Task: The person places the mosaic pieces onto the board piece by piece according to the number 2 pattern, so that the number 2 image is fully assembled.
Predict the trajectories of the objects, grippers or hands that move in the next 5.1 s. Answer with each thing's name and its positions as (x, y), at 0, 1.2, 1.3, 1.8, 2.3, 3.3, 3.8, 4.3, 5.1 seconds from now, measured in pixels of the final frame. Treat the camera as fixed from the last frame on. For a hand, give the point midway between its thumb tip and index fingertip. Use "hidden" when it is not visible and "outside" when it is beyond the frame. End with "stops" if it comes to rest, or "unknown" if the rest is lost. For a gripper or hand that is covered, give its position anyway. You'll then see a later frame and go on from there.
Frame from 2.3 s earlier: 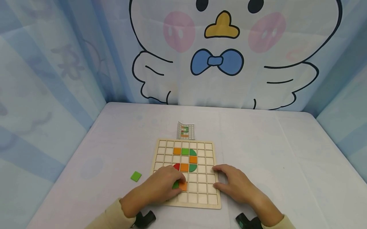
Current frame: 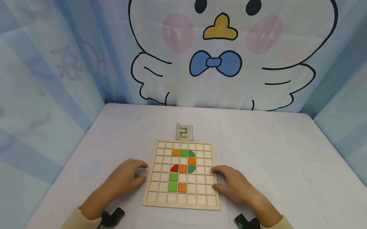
light green square tile: (136, 176) (135, 176) (135, 177) (135, 178) (135, 177) (142, 174) (148, 175) (154, 177) (166, 178)
left hand: (149, 171) (141, 176) (140, 177) (139, 177) (139, 177) (146, 175) (151, 176) (158, 177) (168, 178)

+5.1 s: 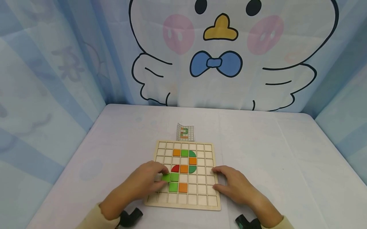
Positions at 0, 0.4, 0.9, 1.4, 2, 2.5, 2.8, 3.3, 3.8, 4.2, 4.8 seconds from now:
light green square tile: (166, 178) (171, 179) (176, 181) (181, 183) (184, 184) (187, 187) (189, 188) (191, 189) stops
left hand: (169, 178) (174, 179) (179, 180) (183, 182) (186, 184) (190, 187) (192, 188) (193, 188) stops

